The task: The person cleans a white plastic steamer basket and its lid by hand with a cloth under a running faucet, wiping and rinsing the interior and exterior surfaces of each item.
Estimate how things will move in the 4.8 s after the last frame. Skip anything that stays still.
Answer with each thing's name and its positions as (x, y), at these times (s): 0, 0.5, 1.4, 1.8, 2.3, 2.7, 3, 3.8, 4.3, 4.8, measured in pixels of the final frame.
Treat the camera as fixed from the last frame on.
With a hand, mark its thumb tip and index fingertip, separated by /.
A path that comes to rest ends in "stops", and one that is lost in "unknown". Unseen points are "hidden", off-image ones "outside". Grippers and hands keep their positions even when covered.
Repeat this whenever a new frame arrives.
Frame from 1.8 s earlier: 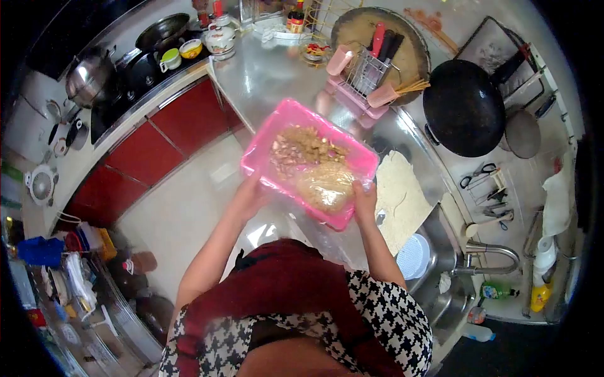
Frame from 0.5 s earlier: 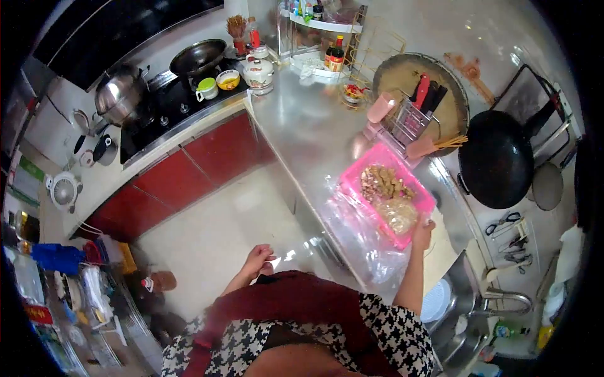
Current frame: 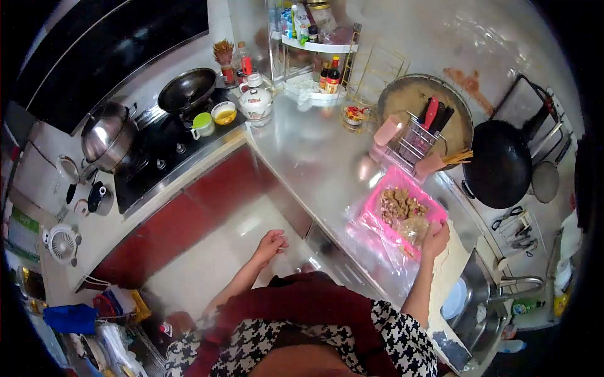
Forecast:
large white cloth: (303, 96) (303, 96) (309, 91) (311, 89) (317, 84) (367, 165) (366, 209) (424, 334) (448, 314) (448, 305)
left hand: (282, 236)/(282, 232) (308, 157)/(304, 151) (321, 89)/(307, 84) (307, 82)/(307, 79) (311, 67)/(321, 69) (370, 137)/(380, 151) (375, 195)/(384, 198) (429, 333)/(430, 338) (458, 311)/(457, 314) (457, 302)/(455, 301)
right hand: (434, 221)/(442, 221) (410, 181)/(412, 177) (393, 199)/(395, 198) (390, 205)/(391, 204) (383, 213)/(384, 212) (381, 174)/(394, 175) (392, 206)/(394, 206) (421, 345)/(433, 345) (466, 349)/(468, 348) (486, 317)/(493, 313)

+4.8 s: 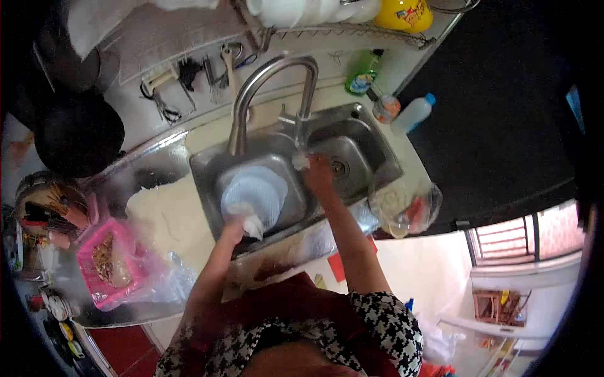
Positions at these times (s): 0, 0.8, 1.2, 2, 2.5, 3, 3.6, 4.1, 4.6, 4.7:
large white cloth: (248, 221) (254, 170) (243, 173) (243, 173) (249, 170) (236, 177) (240, 167) (247, 161) (246, 170) (246, 164)
small white dishcloth: (301, 161) (255, 219) stops
left hand: (245, 214)/(247, 210) (246, 161)/(246, 159) (236, 167)/(227, 158) (235, 165)/(235, 158) (242, 156)/(236, 154) (232, 178)/(234, 173) (240, 176)/(238, 168) (234, 169)/(237, 165) (235, 161)/(233, 153) (227, 158)/(230, 154)
right hand: (306, 168)/(308, 154) (270, 116)/(289, 100) (278, 149)/(292, 121) (399, 180)/(400, 177) (256, 158)/(257, 155) (217, 173)/(225, 163) (222, 158)/(228, 150) (248, 146)/(249, 137) (269, 117)/(267, 111) (271, 116)/(270, 111)

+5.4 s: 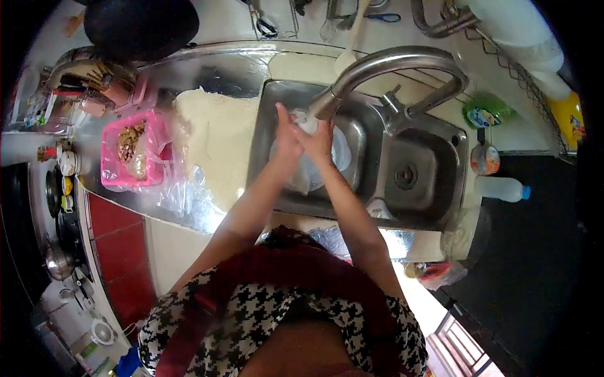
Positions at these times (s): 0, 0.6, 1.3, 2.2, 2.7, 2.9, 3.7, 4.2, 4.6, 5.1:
large white cloth: (304, 123) (308, 120) (294, 149) (240, 114) outside outside outside stops
small white dishcloth: (300, 179) (300, 179) (300, 179) (300, 179) (300, 179) (300, 179) (294, 160) (305, 143) (302, 156) (305, 159)
thin food scrap: (213, 141) (213, 141) (213, 141) (213, 141) (213, 141) (213, 141) (213, 141) (213, 141) (196, 143) hidden
left hand: (278, 106)/(304, 109) (296, 114)/(305, 117) (274, 141)/(272, 141) (174, 89)/(169, 90) outside outside (274, 192)/(272, 178) (287, 149)/(281, 141) (207, 143)/(202, 142) (186, 109)/(185, 108)
right hand: (292, 129)/(318, 102) (295, 114)/(304, 117) (307, 146)/(317, 135) (286, 111)/(294, 90) outside outside (295, 180)/(295, 163) (317, 155)/(315, 142) (309, 164)/(310, 150) (308, 172)/(311, 161)

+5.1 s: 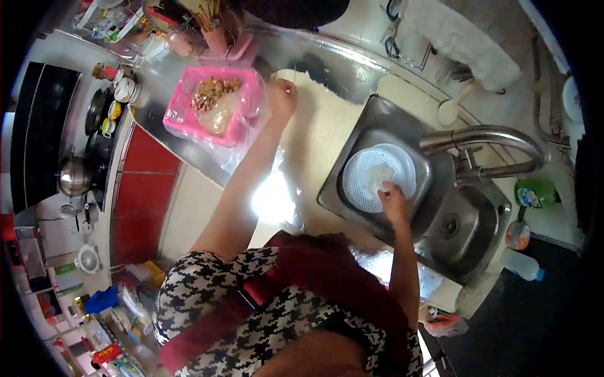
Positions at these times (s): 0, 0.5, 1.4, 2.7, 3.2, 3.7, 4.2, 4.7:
small white dishcloth: (378, 179) (382, 181) (382, 181) (382, 181) (390, 175) (391, 166) (393, 153) (395, 134)
white perforated steamer basket: (375, 180) (375, 180) (375, 180) (375, 180) (381, 186) (414, 176) (415, 168) (417, 154)
left hand: (293, 87)/(292, 86) (287, 78)/(282, 76) (424, 252)/(430, 250) (358, 182)/(355, 157) (359, 168)/(361, 159) (384, 158)/(392, 144) (384, 135)/(388, 128) (381, 128)/(384, 118)
right hand: (381, 192)/(387, 183) (386, 206)/(391, 200) (435, 253)/(432, 249) (453, 139)/(475, 134) (383, 185)/(386, 172) (414, 147)/(418, 146) (387, 148)/(389, 143) (388, 139)/(391, 125)

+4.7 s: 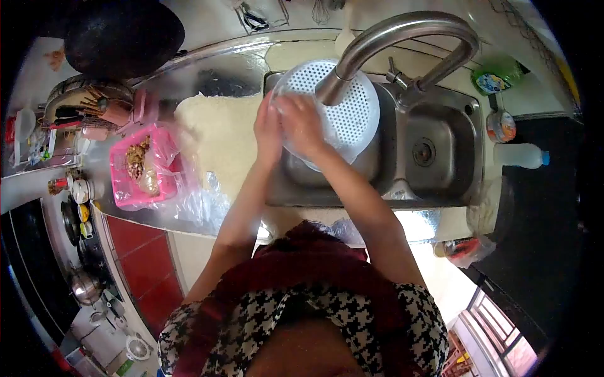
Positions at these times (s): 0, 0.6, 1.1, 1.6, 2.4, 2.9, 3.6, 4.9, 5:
small white dishcloth: (288, 106) (374, 114) (364, 141) (354, 165) (348, 170) (397, 173) (356, 172) hidden hidden
white perforated steamer basket: (328, 108) (315, 120) (313, 119) (336, 127) (263, 120) (251, 128) (301, 140) (249, 154) (249, 154)
white plastic bowl-shaped lid: (330, 158) (330, 158) (330, 158) (330, 158) (329, 136) (375, 120) (305, 136) (249, 151) (250, 151)
left hand: (273, 107)/(274, 94) (276, 101)/(274, 91) (279, 107)/(275, 91) (330, 119)/(348, 102) (227, 131)/(217, 118) (219, 145)/(209, 138) (258, 143)/(259, 138) (221, 176)/(220, 167) (222, 175)/(220, 166)
right hand: (286, 113)/(279, 99) (342, 108)/(342, 103) (342, 122)/(343, 111) (353, 150)/(357, 149) (346, 150)/(353, 154) (404, 148)/(408, 142) (346, 143)/(351, 135) (321, 163)/(323, 145) (324, 162)/(324, 144)

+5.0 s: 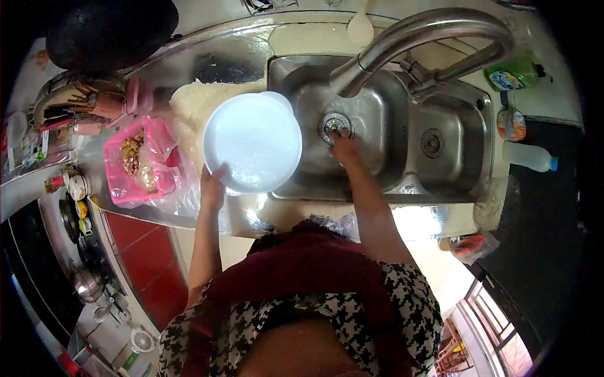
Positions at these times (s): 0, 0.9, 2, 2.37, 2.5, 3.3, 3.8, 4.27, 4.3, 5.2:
small white dishcloth: hidden hidden (389, 140) (481, 129) (521, 121) hidden hidden (421, 126) (410, 118) (281, 107)
white perforated steamer basket: (252, 145) (252, 145) (312, 119) (346, 116) (346, 111) (342, 139) (342, 130) (326, 131) (325, 132) (267, 141)
white plastic bowl-shaped lid: (253, 142) (248, 145) (305, 127) (370, 129) (377, 123) (378, 143) (383, 140) (350, 147) (347, 148) (250, 165)
left hand: (223, 169)/(221, 159) (223, 167)/(220, 154) (277, 138)/(270, 119) (309, 126)/(304, 114) (309, 124)/(304, 114) (308, 164)/(298, 144) (309, 156)/(303, 142) (296, 156)/(288, 143) (294, 157)/(286, 144) (236, 155)/(222, 141)
right hand: (330, 151)/(330, 132) (337, 152)/(333, 134) (403, 122)/(403, 121) (493, 127)/(497, 124) (532, 122)/(531, 122) (553, 64)/(550, 63) (533, 77)/(539, 75) (424, 114)/(424, 91) (407, 110)/(408, 85) (285, 119)/(281, 95)

